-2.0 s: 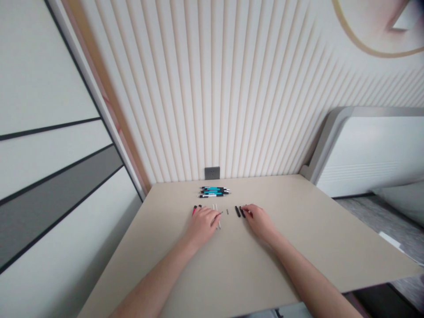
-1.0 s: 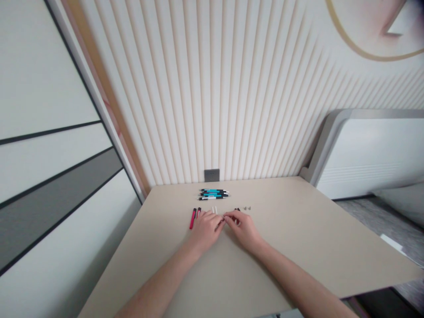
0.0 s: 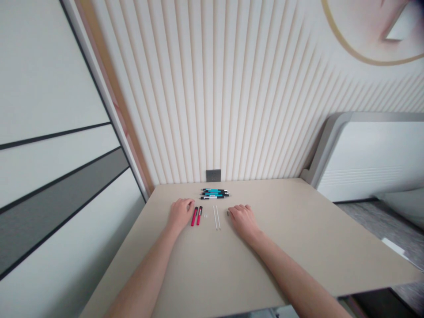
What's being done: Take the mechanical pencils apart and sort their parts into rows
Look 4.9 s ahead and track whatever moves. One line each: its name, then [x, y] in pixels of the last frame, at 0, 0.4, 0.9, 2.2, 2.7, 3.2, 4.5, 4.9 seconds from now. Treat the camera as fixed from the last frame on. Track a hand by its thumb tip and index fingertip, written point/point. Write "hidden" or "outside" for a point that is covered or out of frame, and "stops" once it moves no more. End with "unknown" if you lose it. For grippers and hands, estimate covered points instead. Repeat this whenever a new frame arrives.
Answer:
turquoise mechanical pencil (barrel): [213, 194] [213, 194] [213, 194] [216, 209] stops
silver cone tip: hidden hidden hidden hidden hidden hidden [237, 202] [253, 199]
left hand: [192, 204]/[195, 203] [193, 204]/[195, 204] [194, 205]/[197, 206] [206, 211]/[208, 205] [207, 212]/[209, 208] [208, 214]/[211, 210] [207, 211]/[209, 210] [207, 211]/[208, 210]
right hand: [232, 212]/[231, 216] [231, 215]/[229, 216] [232, 200]/[228, 200] [230, 211]/[225, 210] [238, 203]/[238, 215] [237, 206]/[236, 213] [238, 204]/[235, 203] [254, 201]/[251, 201]

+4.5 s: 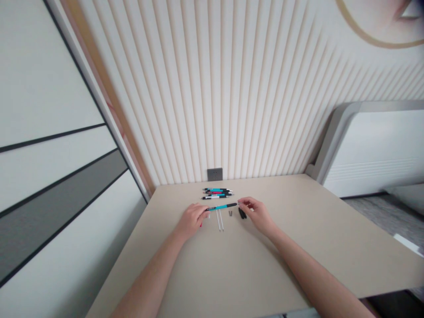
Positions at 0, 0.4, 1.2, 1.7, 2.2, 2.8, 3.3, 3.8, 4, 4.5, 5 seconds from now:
turquoise mechanical pencil (barrel): [219, 208] [218, 208] [218, 208] [221, 214] [221, 213] [221, 213] [222, 213] [222, 215] [221, 214] [213, 203] [226, 215]
black pencil grip: [231, 205] [230, 205] [230, 207] [234, 214] [235, 211] [234, 212] [236, 213] [237, 215] [235, 214] [246, 212] [239, 219]
thin white refill tube: hidden hidden hidden hidden hidden hidden hidden hidden hidden [233, 207] [226, 217]
silver cone tip: [239, 202] [256, 198] [253, 204] hidden hidden hidden hidden hidden hidden hidden [252, 207]
left hand: [209, 212]/[211, 211] [208, 212]/[210, 211] [209, 212]/[211, 211] [211, 216]/[214, 213] [212, 217]/[210, 222] [211, 216]/[213, 214] [212, 217]/[214, 215] [212, 218]/[214, 216] [212, 217]/[214, 215] [205, 207]/[208, 205] [216, 216]/[218, 215]
right hand: [241, 204]/[238, 203] [257, 200]/[254, 200] [256, 207]/[251, 201] [236, 215]/[231, 215] [236, 213]/[234, 210] [235, 214]/[233, 213] [234, 216]/[232, 212] [234, 217]/[231, 211] [234, 216]/[231, 216] [240, 212]/[239, 215] [232, 219]/[230, 221]

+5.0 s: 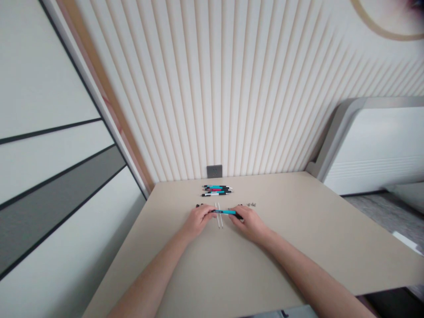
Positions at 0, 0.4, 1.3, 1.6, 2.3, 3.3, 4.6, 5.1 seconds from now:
turquoise mechanical pencil (barrel): [225, 212] [222, 207] [207, 195] [209, 198] [211, 199] [220, 209] [224, 215] [215, 202]
black pencil grip: [239, 216] [239, 216] [242, 215] [238, 222] [238, 220] [232, 228] [232, 229] [234, 222]
thin white refill tube: [225, 215] [223, 213] [227, 206] [225, 215] [227, 208] [221, 217] stops
left hand: [215, 214]/[218, 213] [212, 210]/[212, 214] [201, 200]/[203, 201] [203, 203]/[204, 205] [205, 204]/[206, 206] [213, 211]/[213, 212] [218, 216]/[217, 216] [210, 206]/[210, 208]
right hand: [231, 217]/[230, 218] [231, 216]/[229, 218] [239, 215]/[239, 219] [236, 221]/[236, 224] [237, 218]/[238, 222] [227, 225]/[231, 232] [225, 227]/[229, 234] [237, 207]/[238, 211]

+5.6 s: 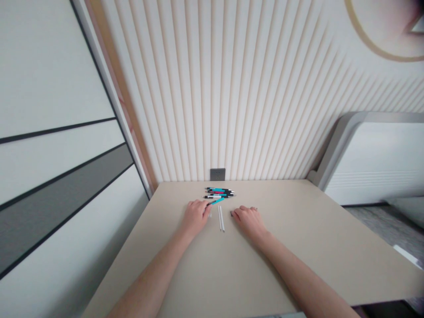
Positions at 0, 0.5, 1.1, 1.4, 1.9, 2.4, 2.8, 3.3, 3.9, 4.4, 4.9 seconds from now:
turquoise mechanical pencil (barrel): [216, 201] [216, 202] [216, 203] [216, 204] [220, 206] [220, 206] [219, 206] [219, 207] [210, 200] [221, 222] [214, 206]
black pencil grip: [238, 219] [240, 214] [241, 210] [241, 211] [256, 205] [248, 209] [244, 212] stops
left hand: [210, 206]/[210, 208] [209, 206]/[209, 208] [210, 207]/[211, 210] [211, 207]/[211, 209] [213, 210]/[214, 210] [213, 210]/[214, 211] [213, 210]/[214, 211] [214, 210]/[214, 211] [205, 205]/[203, 207] [220, 219]/[215, 224] [207, 203]/[208, 206]
right hand: [235, 212]/[238, 218] [240, 215]/[240, 218] [243, 213]/[243, 215] [243, 212]/[245, 216] [248, 202]/[246, 206] [245, 209]/[243, 210] [243, 211]/[241, 211] [240, 215]/[237, 209] [240, 212]/[235, 207] [226, 232]/[226, 235] [227, 225]/[223, 229]

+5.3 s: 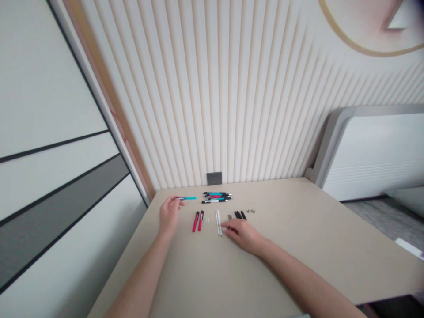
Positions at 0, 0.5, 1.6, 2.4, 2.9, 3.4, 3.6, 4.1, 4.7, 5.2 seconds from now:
turquoise mechanical pencil (barrel): [187, 199] [186, 214] [194, 223] [194, 223] hidden hidden hidden hidden hidden hidden
white mechanical pencil: [214, 201] [214, 201] [214, 201] [212, 202] [213, 204] [216, 198] [225, 203] [231, 211] stops
left hand: [179, 198]/[181, 198] [184, 205]/[183, 205] [195, 212]/[198, 211] [193, 211]/[197, 211] [208, 222]/[212, 217] [212, 223]/[217, 221] [212, 223]/[217, 222] [211, 223]/[214, 222] [210, 222]/[215, 221] [212, 222]/[214, 213]
right hand: [226, 231]/[221, 230] [226, 232]/[222, 229] [210, 223]/[211, 221] [219, 206]/[216, 206] [219, 202]/[219, 202] [223, 199]/[223, 199] [233, 204]/[232, 204] [237, 212]/[236, 213] stops

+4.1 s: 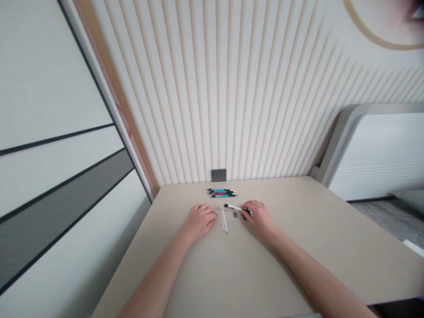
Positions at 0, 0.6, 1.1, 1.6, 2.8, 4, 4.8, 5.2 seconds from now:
white mechanical pencil: [237, 208] [237, 207] [235, 210] [228, 214] [228, 210] [226, 208] stops
silver cone tip: [252, 213] [252, 212] hidden hidden hidden [243, 206] [264, 206] [258, 206]
left hand: [215, 220]/[219, 219] [215, 219]/[220, 218] [217, 219]/[219, 210] [219, 217]/[221, 209] [215, 215]/[217, 212] [213, 214]/[214, 211] stops
right hand: [242, 210]/[241, 211] [243, 210]/[242, 211] [242, 211]/[240, 212] [237, 217]/[233, 217] [243, 209]/[239, 213] [244, 207]/[241, 207] [267, 208]/[263, 206] [264, 210]/[257, 206]

